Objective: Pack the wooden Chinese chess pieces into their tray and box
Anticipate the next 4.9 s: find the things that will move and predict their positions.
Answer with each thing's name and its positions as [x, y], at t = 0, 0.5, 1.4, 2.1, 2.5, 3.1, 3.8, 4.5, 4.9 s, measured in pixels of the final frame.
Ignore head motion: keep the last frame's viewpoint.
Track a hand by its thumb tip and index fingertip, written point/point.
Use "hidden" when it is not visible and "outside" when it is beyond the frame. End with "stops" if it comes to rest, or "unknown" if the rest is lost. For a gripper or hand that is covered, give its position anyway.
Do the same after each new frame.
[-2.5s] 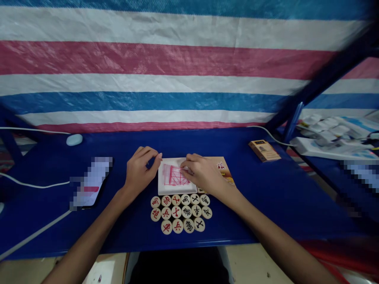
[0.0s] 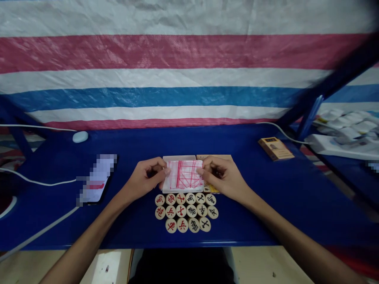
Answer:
folded white chessboard sheet with red lines: [184, 174] [187, 165] [185, 164] [185, 168] [184, 171] [184, 174] [182, 170] [182, 173] [182, 173]
left hand: [171, 170]/[167, 176] [169, 169]/[173, 174] [173, 170]/[168, 171] [170, 165]/[168, 152] [171, 167]/[168, 171] [172, 167]/[168, 174] [165, 161]/[165, 160] [163, 159]/[165, 156] [162, 159]/[165, 156]
right hand: [198, 174]/[203, 174] [202, 172]/[200, 173] [197, 172]/[196, 165] [199, 172]/[195, 168] [197, 172]/[196, 166] [198, 170]/[196, 164] [196, 169]/[192, 164] [195, 168]/[191, 166] [197, 166]/[192, 161]

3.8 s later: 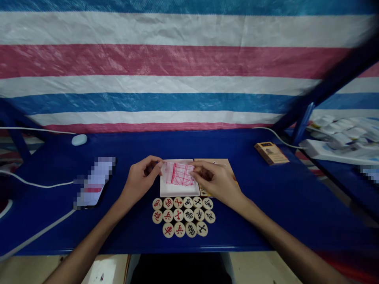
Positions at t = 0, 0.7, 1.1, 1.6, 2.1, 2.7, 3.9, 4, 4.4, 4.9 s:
wooden red cannon chess piece: [158, 216] [158, 216] [158, 216] [158, 216] [158, 216] [154, 216] [176, 204] stops
wooden black soldier chess piece: [210, 216] [210, 216] [210, 216] [210, 216] [210, 216] [214, 217] [188, 205] stops
left hand: [162, 164]/[163, 164] [161, 163]/[162, 160] [160, 163]/[162, 160] [151, 165]/[153, 166] [152, 223]/[150, 215] [151, 221]/[151, 211] [176, 211]/[173, 201] [176, 211]/[174, 201] [173, 209]/[176, 197] [174, 210]/[174, 200]
right hand: [193, 173]/[189, 168] [192, 171]/[188, 170] [194, 170]/[189, 165] [214, 176]/[209, 169] [216, 226]/[215, 213] [217, 226]/[217, 212] [193, 214]/[190, 200] stops

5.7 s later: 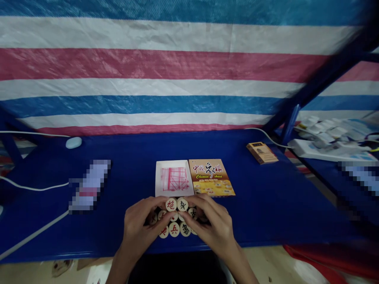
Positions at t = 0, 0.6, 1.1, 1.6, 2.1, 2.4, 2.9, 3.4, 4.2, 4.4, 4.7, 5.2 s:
wooden red cannon chess piece: [171, 204] [171, 205] [159, 190] stops
wooden black soldier chess piece: [182, 204] [182, 205] [194, 188] [186, 189] stops
wooden red horse chess piece: [153, 205] [153, 205] [153, 205] [153, 205] [153, 205] [153, 206] [152, 205] [169, 191] [173, 201] [173, 200] [173, 203] [171, 203]
wooden black horse chess piece: [201, 203] [201, 203] [201, 203] [201, 203] [201, 203] [201, 203] [202, 202] [188, 190] [184, 202] [184, 201] [184, 202] [183, 204]
left hand: [171, 211]/[169, 201] [171, 213]/[168, 203] [159, 194]/[158, 184] [159, 194]/[163, 184] [146, 202]/[149, 196] [151, 210]/[150, 200] [150, 210]/[149, 201] [166, 198]/[167, 186] [170, 208]/[172, 195] [170, 207]/[173, 193] [170, 210]/[171, 196] [168, 211]/[169, 199]
right hand: [186, 212]/[185, 201] [186, 213]/[185, 202] [195, 194]/[196, 184] [192, 198]/[185, 186] [210, 205]/[206, 197] [206, 212]/[204, 200] [204, 210]/[205, 199] [192, 199]/[190, 187] [186, 210]/[186, 197] [187, 209]/[185, 196] [187, 210]/[186, 197] [185, 211]/[184, 198]

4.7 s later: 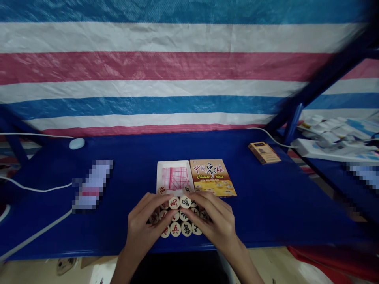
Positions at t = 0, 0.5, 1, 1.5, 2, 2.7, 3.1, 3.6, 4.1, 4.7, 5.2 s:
wooden red horse chess piece: [174, 203] [172, 203] [168, 185] [171, 189] stops
wooden black horse chess piece: [185, 202] [184, 204] [181, 185] [179, 189] stops
wooden red chariot chess piece: [155, 218] [155, 218] [155, 218] [155, 218] [155, 218] [155, 218] [155, 218] [151, 224] [161, 190] [172, 196] [175, 198]
wooden black soldier chess piece: [203, 216] [203, 216] [203, 216] [203, 216] [203, 216] [203, 216] [203, 216] [209, 222] [190, 189] [183, 197] [185, 197]
left hand: [171, 210]/[173, 197] [169, 211]/[170, 199] [165, 190]/[168, 182] [165, 192]/[171, 184] [157, 188]/[161, 179] [155, 188]/[158, 178] [146, 225]/[152, 216] [148, 229]/[151, 220] [160, 196]/[161, 185] [169, 203]/[173, 190] [171, 204]/[175, 192]
right hand: [188, 210]/[187, 197] [186, 212]/[185, 198] [185, 192]/[181, 181] [185, 191]/[177, 186] [196, 188]/[187, 180] [206, 188]/[197, 176] [215, 228]/[207, 218] [212, 230]/[210, 218] [194, 198]/[191, 185] [188, 206]/[183, 192] [189, 205]/[181, 190]

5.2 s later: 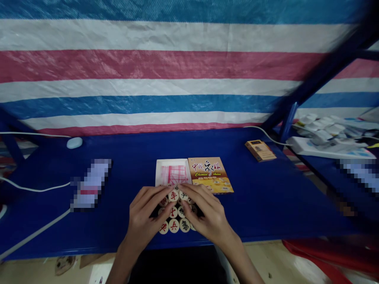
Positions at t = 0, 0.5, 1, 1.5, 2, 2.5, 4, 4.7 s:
wooden red chariot chess piece: [173, 196] [172, 195] [172, 194] [170, 193] [161, 178] stops
wooden black soldier chess piece: [184, 194] [183, 194] [182, 193] [181, 193] [186, 177] stops
wooden red soldier chess piece: [153, 203] [153, 203] [153, 203] [153, 203] [153, 203] hidden [151, 208] [170, 188]
wooden black cannon chess piece: hidden hidden hidden hidden hidden hidden [200, 204] [184, 186]
left hand: [170, 202]/[174, 189] [169, 202]/[173, 190] [168, 201]/[172, 191] [168, 200]/[170, 188] [161, 180]/[162, 174] [162, 183]/[169, 178] [148, 213]/[151, 202] [167, 197]/[169, 185]
right hand: [187, 202]/[179, 187] [189, 204]/[183, 187] [188, 203]/[185, 187] [187, 200]/[182, 188] [189, 181]/[184, 174] [189, 185]/[180, 181] [208, 213]/[203, 204] [190, 196]/[188, 185]

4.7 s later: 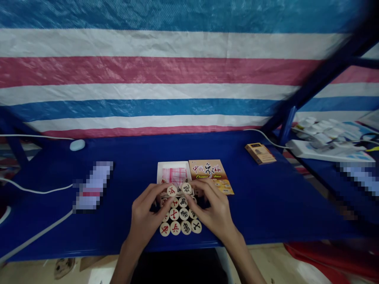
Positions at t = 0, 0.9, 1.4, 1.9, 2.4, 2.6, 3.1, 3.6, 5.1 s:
wooden red soldier chess piece: [172, 190] [172, 200] [174, 199] [175, 199] [175, 198] [176, 200] [174, 196] [172, 198] [170, 180]
wooden black cannon chess piece: [186, 188] [183, 199] [185, 197] [186, 199] [186, 199] [186, 199] [184, 195] [183, 196] [178, 180]
left hand: [169, 198]/[171, 187] [175, 206]/[176, 194] [172, 205]/[178, 190] [173, 205]/[178, 192] [173, 205]/[176, 191] [174, 207]/[176, 193] [173, 204]/[175, 189] [171, 204]/[173, 192] [165, 178]/[171, 177]
right hand: [192, 198]/[190, 187] [188, 208]/[183, 193] [189, 205]/[185, 191] [188, 207]/[184, 193] [188, 207]/[185, 192] [187, 207]/[185, 191] [189, 205]/[186, 189] [186, 205]/[183, 191] [186, 176]/[177, 173]

